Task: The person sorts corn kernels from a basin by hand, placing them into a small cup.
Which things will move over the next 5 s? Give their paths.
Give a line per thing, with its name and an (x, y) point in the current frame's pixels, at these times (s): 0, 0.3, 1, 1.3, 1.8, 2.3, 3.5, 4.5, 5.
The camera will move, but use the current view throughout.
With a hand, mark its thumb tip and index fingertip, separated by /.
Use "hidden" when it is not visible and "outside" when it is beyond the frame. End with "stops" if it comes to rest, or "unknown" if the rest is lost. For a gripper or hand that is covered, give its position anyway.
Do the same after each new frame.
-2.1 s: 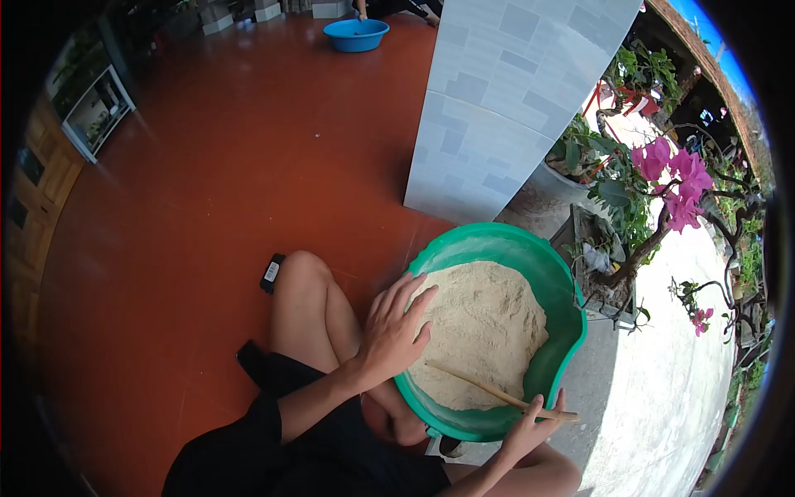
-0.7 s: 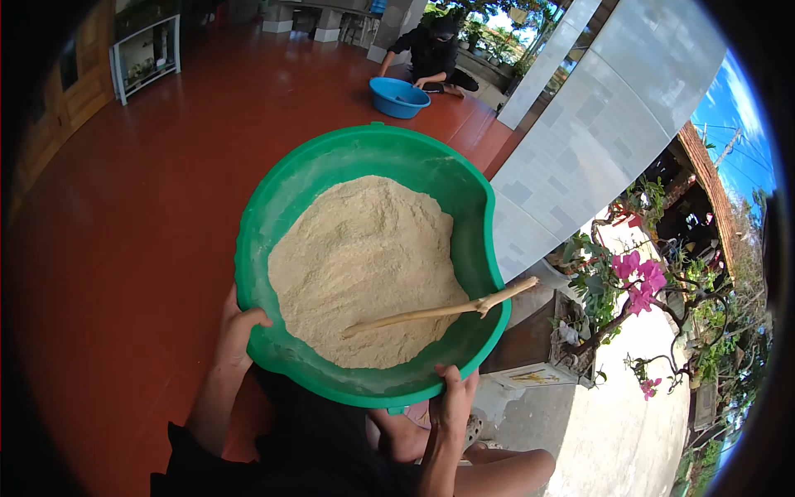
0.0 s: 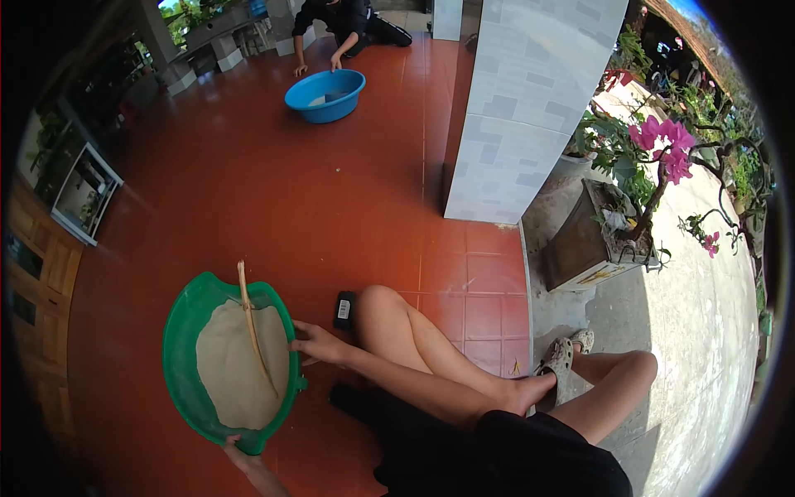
green plastic basin of powder: (231, 363) (217, 271) (267, 112) (267, 112) (267, 112) (267, 112) hidden hidden hidden
wooden stick: (255, 331) (236, 238) (278, 93) (278, 93) (278, 93) hidden hidden hidden hidden
blue plastic basin: (324, 96) (324, 96) (371, 107) (383, 128) (457, 218) (456, 244) (536, 320) (516, 324) (516, 324)
small gray cup: (334, 97) (334, 97) (398, 105) (428, 118) (573, 217) (602, 266) (595, 314) (632, 298) (611, 311)
yellow corn kernels mixed with rice: hidden hidden hidden (369, 145) (420, 214) (428, 226) (529, 293) (519, 297) (514, 304)
left hand: (238, 434)/(231, 424) (224, 327)/(210, 325) (355, 167)/(349, 143) (374, 184)/(378, 173) (443, 248)/(441, 236) (458, 245)/(454, 230) (497, 382)/(519, 372) (528, 328)/(528, 313) (544, 323)/(537, 325)
right hand: (293, 349)/(286, 327) (359, 348)/(344, 337) (456, 358)/(445, 344) (471, 348)/(462, 337) (493, 341)/(486, 329) (494, 337)/(491, 326) (565, 347)/(584, 331) (522, 313)/(522, 314) (545, 318)/(531, 326)

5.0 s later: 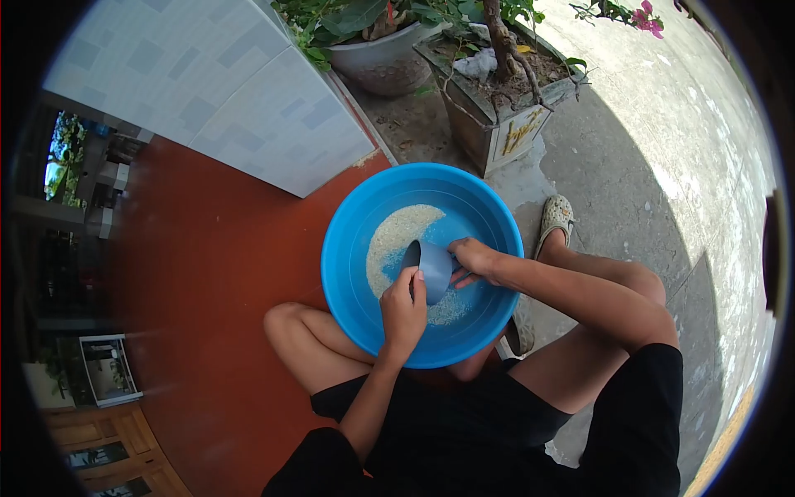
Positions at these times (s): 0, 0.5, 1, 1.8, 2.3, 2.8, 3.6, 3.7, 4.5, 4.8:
small gray cup: (427, 271) (395, 245) (448, 212) (451, 210) (451, 209) (455, 208) (454, 213) (456, 210) (458, 206) (453, 215)
yellow corn kernels mixed with rice: (396, 253) (402, 259) (407, 265) (415, 278) (432, 279) (436, 282) (447, 285) (437, 270) (436, 269) (438, 275)
left hand: (421, 272)/(422, 274) (360, 267)/(370, 257) (433, 271)/(424, 239) (472, 314)/(490, 285) (416, 255)/(411, 225) (424, 273)/(428, 246) (469, 268)/(475, 233) (485, 287)/(494, 250) (443, 314)/(438, 274) (424, 284)/(410, 248)
right hand: (447, 245)/(441, 259) (408, 229)/(406, 223) (449, 191)/(446, 188) (453, 183)/(451, 182) (452, 184)/(450, 179) (460, 179)/(453, 174) (458, 186)/(452, 182) (458, 184)/(452, 181) (460, 181)/(455, 177) (457, 188)/(450, 182)

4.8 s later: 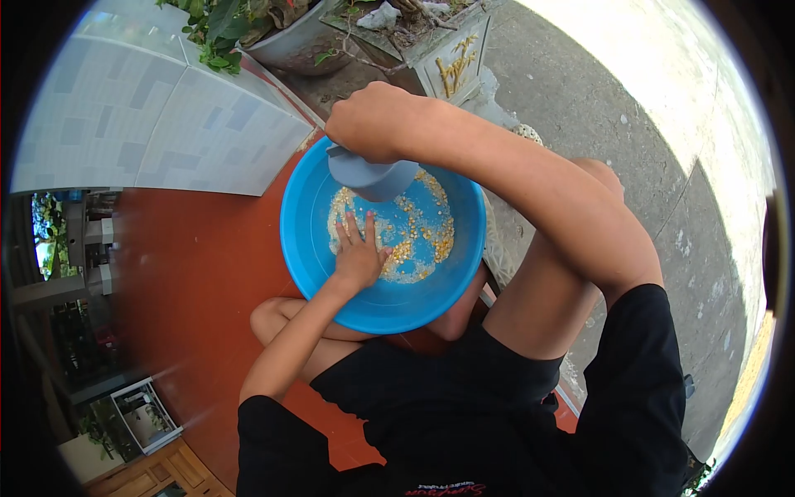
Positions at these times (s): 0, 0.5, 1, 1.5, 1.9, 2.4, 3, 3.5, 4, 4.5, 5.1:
small gray cup: (373, 170) (371, 172) (371, 167) (365, 167) (376, 167) (373, 166) (376, 160) (378, 163) (377, 163) (381, 160) (365, 144)
yellow corn kernels mixed with rice: (401, 236) (392, 231) (398, 235) (399, 243) (393, 237) (396, 237) (401, 241) (393, 230) (395, 241) (387, 234) (382, 236)
left hand: (389, 248)/(366, 215) (437, 267)/(445, 251) (366, 250)/(362, 233) (405, 184)/(404, 173) (406, 279)/(398, 273) (358, 211)/(354, 198) (408, 187)/(409, 171) (425, 266)/(423, 255) (357, 235)/(350, 216) (445, 229)/(447, 209) (367, 294)/(368, 267)
right hand: (368, 141)/(360, 137) (366, 145)/(360, 142) (362, 140)/(353, 139) (354, 141)/(348, 139) (368, 140)/(362, 138) (360, 139)/(355, 137) (371, 131)/(364, 128) (373, 133)/(366, 132) (372, 132)/(367, 132) (380, 127)/(374, 128) (369, 108)/(364, 103)

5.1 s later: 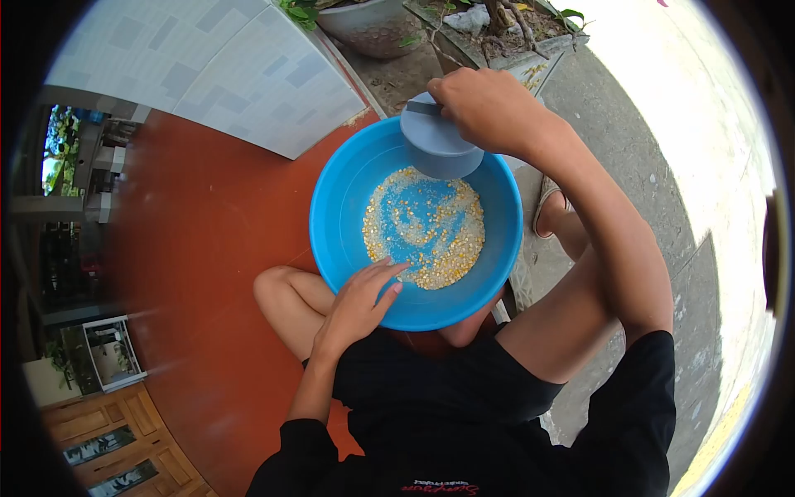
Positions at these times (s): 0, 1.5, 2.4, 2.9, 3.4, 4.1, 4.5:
blue plastic basin: (416, 222) (401, 205) (418, 223) stops
small gray cup: (441, 138) (451, 43) (383, 189) (377, 203) (392, 185) stops
yellow corn kernels mixed with rice: (424, 231) (414, 241) (427, 270) (430, 265) (430, 265) (419, 271) (408, 276)
left hand: (396, 284)/(402, 258) (329, 295)/(315, 269) (345, 277)/(334, 254) (348, 197)/(343, 185) (370, 193)/(362, 188) (369, 240)/(367, 227) (387, 248)/(402, 235)
right hand: (456, 105)/(451, 99) (477, 31)/(456, 15) (398, 165)/(385, 170) (398, 177)/(388, 188) (447, 205)/(445, 199) (422, 288)/(435, 281) (394, 265)/(410, 264)

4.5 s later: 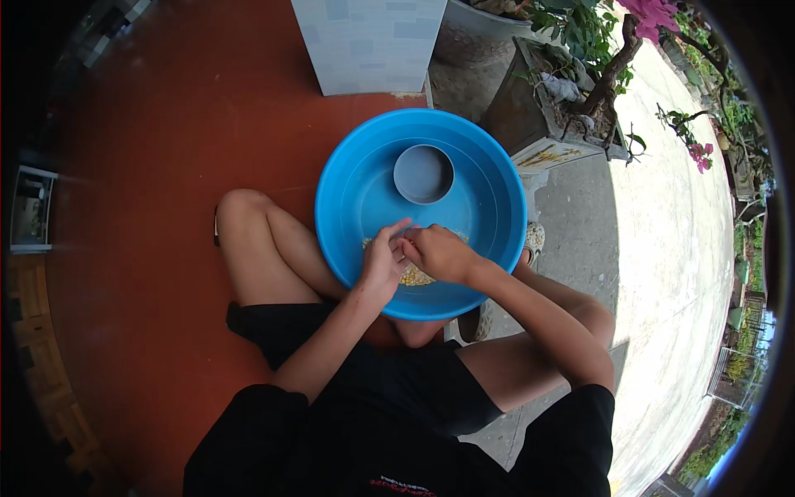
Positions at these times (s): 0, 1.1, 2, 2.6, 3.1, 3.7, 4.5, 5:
yellow corn kernels mixed with rice: (411, 261) (417, 254) (409, 256) (406, 250) stops
left hand: (393, 226)/(408, 221) (416, 228)/(438, 228) (407, 229)/(430, 227) (403, 228)/(430, 226) (406, 229)/(432, 223) (402, 227)/(428, 224) (402, 226)/(430, 220) (399, 226)/(424, 220)
right hand: (401, 245)/(408, 251) (442, 242)/(431, 232) (415, 239)/(411, 230) (440, 180)/(435, 167) (405, 267)/(399, 254) (444, 166)/(442, 153) (402, 267)/(395, 253) (441, 181)/(437, 166)

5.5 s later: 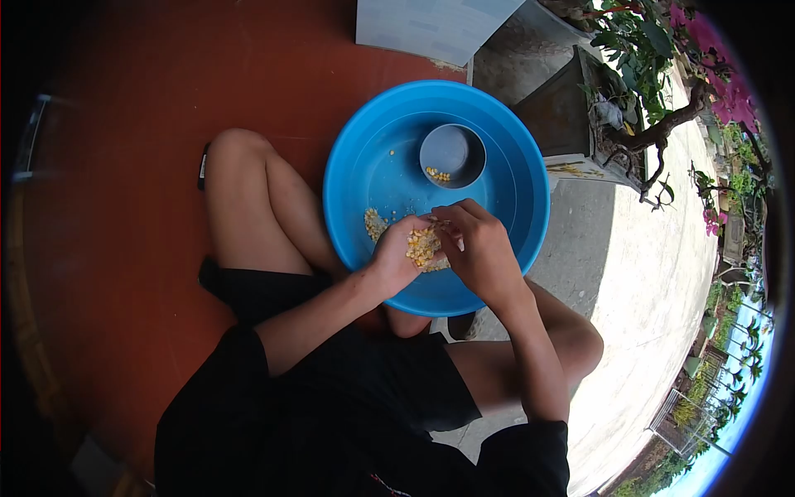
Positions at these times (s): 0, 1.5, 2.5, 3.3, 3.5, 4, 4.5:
yellow corn kernels mixed with rice: (422, 246) (426, 241) (418, 244) (423, 238) (420, 237) (439, 255) (420, 254)
left hand: (424, 217)/(441, 217) (424, 211)/(457, 210) (423, 210)/(457, 205) (419, 211)/(445, 208) (420, 212)/(443, 210) (427, 233)/(433, 206) (344, 188)/(344, 147)
right hand: (443, 233)/(437, 215) (480, 191)/(482, 178) (425, 245)/(425, 229) (476, 189)/(477, 171) (501, 175)/(507, 152) (537, 219)/(560, 195) (509, 246)/(507, 236)

